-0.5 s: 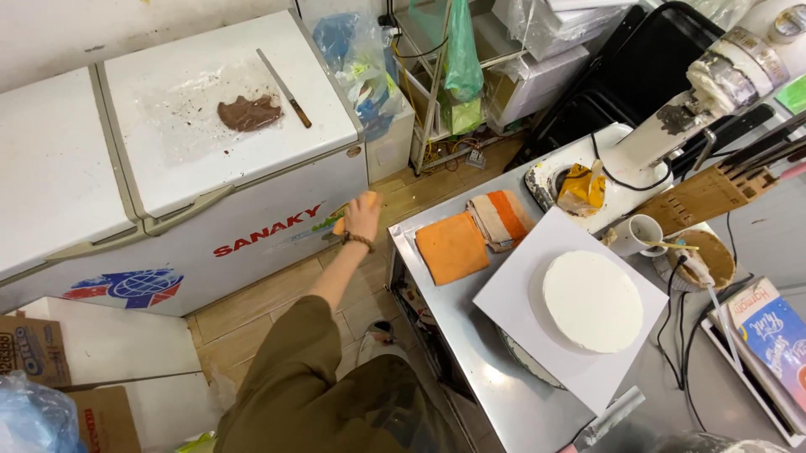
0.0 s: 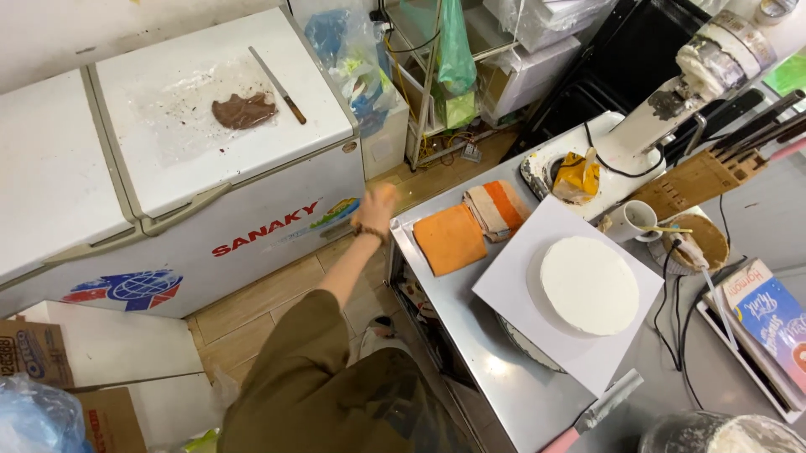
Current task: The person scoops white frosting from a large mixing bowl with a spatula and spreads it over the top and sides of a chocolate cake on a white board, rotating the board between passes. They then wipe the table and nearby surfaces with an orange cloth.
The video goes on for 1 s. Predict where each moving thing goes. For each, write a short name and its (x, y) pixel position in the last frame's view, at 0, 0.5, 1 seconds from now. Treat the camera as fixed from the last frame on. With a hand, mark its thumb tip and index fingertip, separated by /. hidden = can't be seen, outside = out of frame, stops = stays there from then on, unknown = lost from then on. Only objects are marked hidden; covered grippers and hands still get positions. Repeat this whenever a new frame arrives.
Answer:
bunched orange cloth: (383, 195) (412, 219) outside
left hand: (394, 203)/(388, 189) (428, 221)/(419, 214) outside

